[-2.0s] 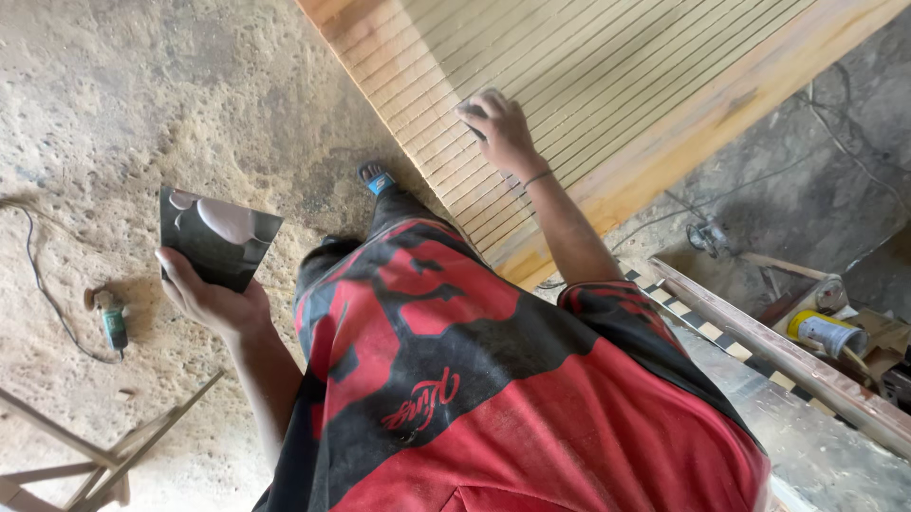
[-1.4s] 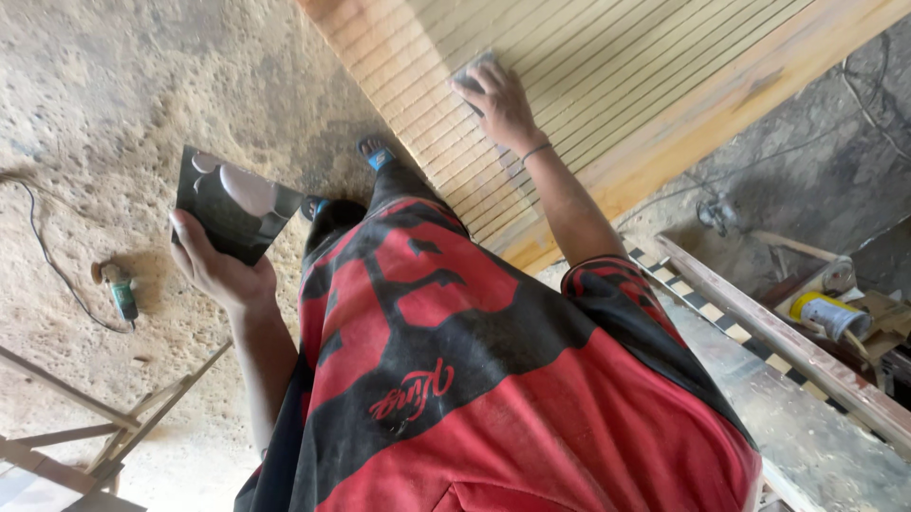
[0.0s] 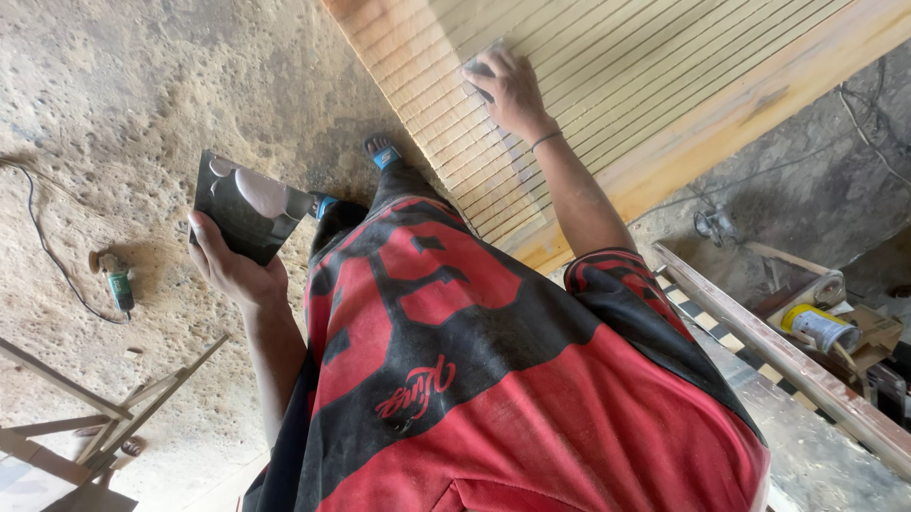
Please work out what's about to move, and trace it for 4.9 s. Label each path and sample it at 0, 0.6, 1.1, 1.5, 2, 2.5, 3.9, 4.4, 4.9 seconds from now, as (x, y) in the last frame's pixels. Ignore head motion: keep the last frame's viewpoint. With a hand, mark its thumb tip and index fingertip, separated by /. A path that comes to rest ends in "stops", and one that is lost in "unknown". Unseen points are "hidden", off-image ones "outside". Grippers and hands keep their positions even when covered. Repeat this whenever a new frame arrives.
wide metal scraper with pink putty: (249, 206) (252, 200) (257, 185) (328, 133) (249, 175) (202, 192) (245, 212) (253, 207) (256, 206)
small metal putty scraper: (484, 67) (483, 72) (479, 65) (377, 150) (363, 152) (395, 140) (480, 65) (473, 62) (464, 47)
left hand: (188, 224)/(206, 208) (191, 215)/(207, 201) (197, 200)/(218, 183) (257, 142)/(283, 128) (183, 181)/(217, 153) (138, 214)/(151, 186) (187, 227)/(205, 215) (193, 225)/(211, 213) (200, 221)/(214, 207)
right hand: (488, 93)/(464, 78) (491, 103)/(464, 84) (479, 80)/(460, 66) (412, 165)/(377, 143) (388, 185)/(339, 175) (401, 154)/(374, 156) (481, 94)/(458, 74) (483, 84)/(458, 69) (466, 68)/(444, 51)

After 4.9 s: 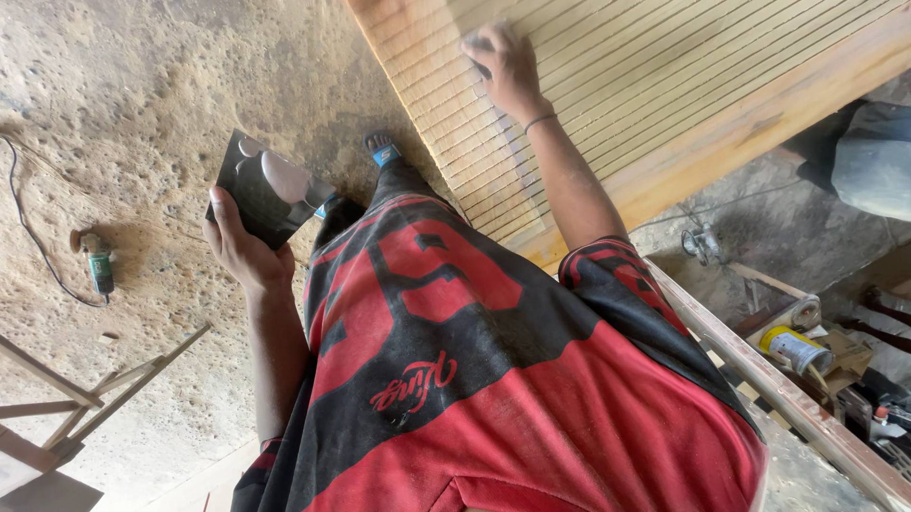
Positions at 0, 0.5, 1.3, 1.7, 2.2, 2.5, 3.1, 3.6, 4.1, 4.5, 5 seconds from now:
wide metal scraper with pink putty: (266, 188) (275, 189) (264, 191) (265, 185) (305, 126) (281, 145) (224, 193) (182, 169) (268, 154) (199, 173) (153, 178)
small metal putty scraper: (481, 47) (481, 48) (486, 54) (487, 55) (381, 149) (341, 164) (302, 198) (276, 220) (281, 202) (300, 174) (389, 101)
left hand: (209, 198)/(223, 186) (219, 197)/(232, 190) (202, 198)/(217, 187) (204, 193)/(221, 182) (233, 137)/(261, 124) (207, 163)/(229, 129) (168, 209)/(218, 219) (114, 206)/(182, 201) (191, 187)/(210, 153) (136, 205)/(174, 175) (115, 214)/(106, 187)
right hand: (481, 68)/(461, 49) (487, 73)/(463, 52) (485, 74)/(465, 56) (492, 68)/(471, 54) (401, 160)/(368, 129) (353, 193)/(316, 178) (321, 231)/(267, 219) (313, 241)/(267, 239) (326, 222)/(292, 229) (330, 212)/(271, 208) (395, 105)/(368, 105)

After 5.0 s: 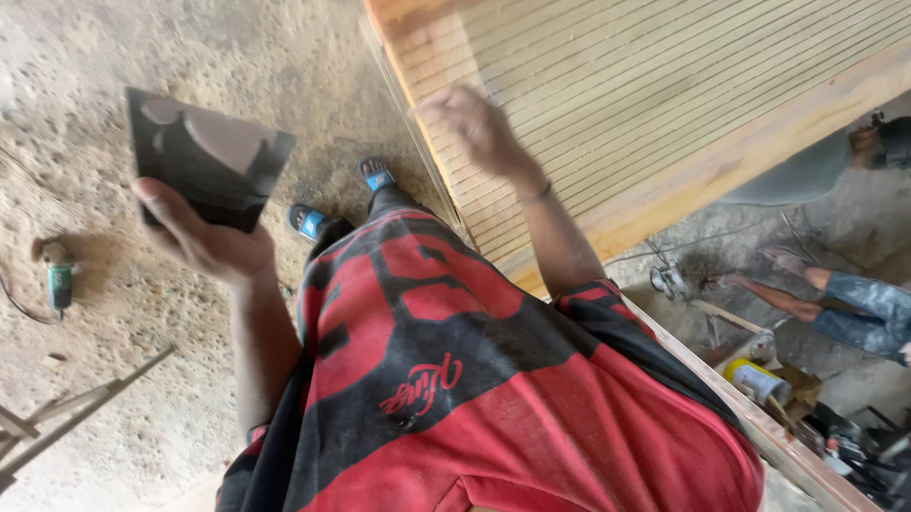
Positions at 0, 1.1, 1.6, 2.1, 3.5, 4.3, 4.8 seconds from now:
wide metal scraper with pink putty: (208, 158) (283, 182) (284, 185) (300, 176) (287, 176) (302, 171) (310, 163)
small metal putty scraper: (434, 110) (490, 62) (494, 66) (483, 47) (479, 34) (477, 23) (473, 21)
left hand: (172, 187)/(157, 164) (236, 199)/(241, 190) (237, 205)/(243, 192) (255, 195)/(255, 186) (246, 204)/(239, 190) (255, 185)/(262, 175) (257, 177)/(277, 165)
right hand: (439, 113)/(414, 111) (483, 79)/(472, 67) (492, 86)/(475, 70) (477, 63)/(465, 51) (481, 58)/(462, 41) (476, 47)/(458, 28) (478, 41)/(458, 22)

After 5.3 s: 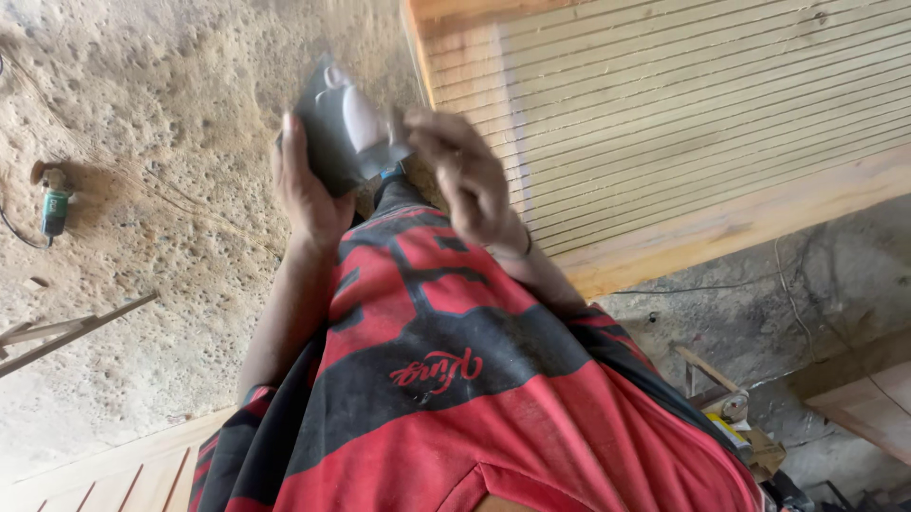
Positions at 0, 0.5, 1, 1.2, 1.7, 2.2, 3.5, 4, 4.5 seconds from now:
wide metal scraper with pink putty: (346, 128) (286, 170) (245, 181) (212, 180) (222, 195) (223, 216) (250, 207) (260, 202) (268, 193)
small metal putty scraper: (408, 132) (401, 175) (352, 207) (440, 177) (516, 117) (468, 85) (483, 87) (494, 76) (504, 81)
left hand: (283, 120)/(303, 115) (210, 166)/(242, 139) (182, 201)/(210, 177) (219, 202)/(146, 198) (164, 211)/(174, 193) (231, 228)/(166, 215) (190, 219)/(212, 206) (202, 211)/(218, 214) (211, 197)/(228, 200)
right hand: (450, 166)/(422, 150) (408, 209)/(368, 182) (362, 241)/(323, 227) (454, 181)/(437, 161) (517, 125)/(504, 111) (471, 102)/(459, 79) (479, 103)/(470, 86) (493, 99)/(481, 77) (499, 100)/(487, 77)

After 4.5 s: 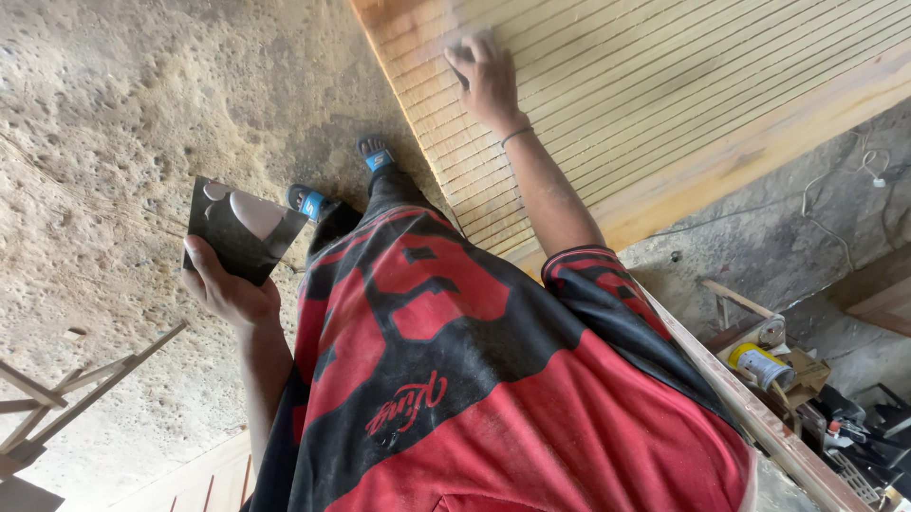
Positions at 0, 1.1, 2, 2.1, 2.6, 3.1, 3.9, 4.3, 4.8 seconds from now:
wide metal scraper with pink putty: (243, 229) (272, 203) (277, 192) (273, 191) (304, 188) (264, 162) (264, 214) (273, 216) (273, 216)
small metal putty scraper: (465, 54) (403, 82) (411, 212) (405, 213) (406, 216) (496, 100) (461, 71) (464, 74) (465, 57)
left hand: (185, 248)/(206, 244) (208, 213)/(230, 202) (199, 190)/(230, 170) (199, 191)/(231, 168) (245, 180)/(278, 159) (191, 173)/(208, 146) (206, 226)/(219, 215) (217, 226)/(226, 217) (220, 226)/(229, 216)
right hand: (465, 76)/(446, 54) (392, 95)/(375, 71) (416, 234)/(384, 211) (405, 248)/(380, 227) (386, 254)/(356, 243) (492, 110)/(473, 83) (464, 97)/(444, 71) (469, 91)/(452, 72) (468, 74)/(453, 58)

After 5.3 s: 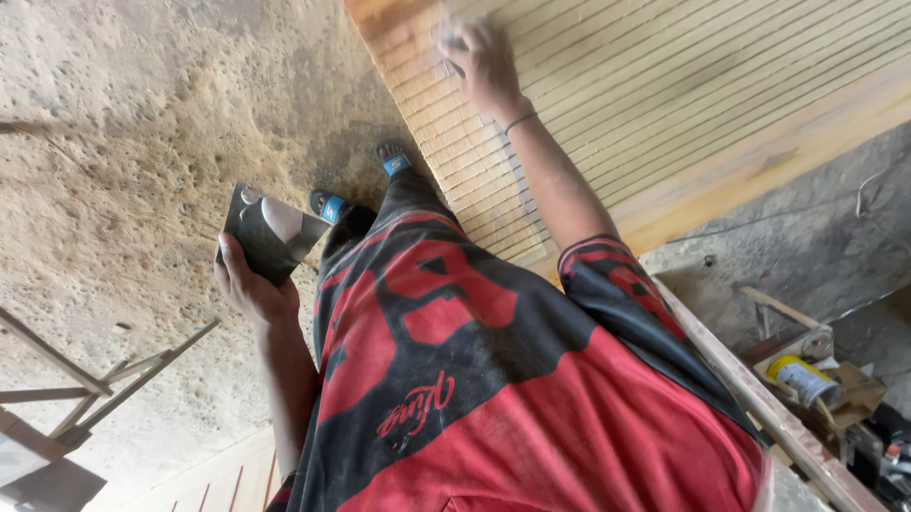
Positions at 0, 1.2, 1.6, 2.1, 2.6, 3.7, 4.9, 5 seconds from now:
wide metal scraper with pink putty: (270, 232) (271, 226) (265, 229) (267, 214) (244, 186) (115, 290) (83, 272) (141, 266)
small metal putty scraper: (454, 46) (423, 55) (456, 43) (359, 80) (260, 234) (183, 263) (211, 285) (213, 285)
left hand: (217, 239)/(233, 222) (218, 237)/(228, 224) (211, 244)/(221, 230) (201, 222)/(237, 194) (174, 198)/(205, 173) (66, 320)/(62, 259) (5, 316)/(19, 268) (68, 301)/(95, 267)
right hand: (458, 60)/(438, 44) (430, 77)/(407, 58) (453, 46)/(450, 30) (359, 83)/(341, 69) (311, 243)/(263, 245) (215, 279)/(162, 278) (254, 285)/(199, 275) (268, 290)/(216, 281)

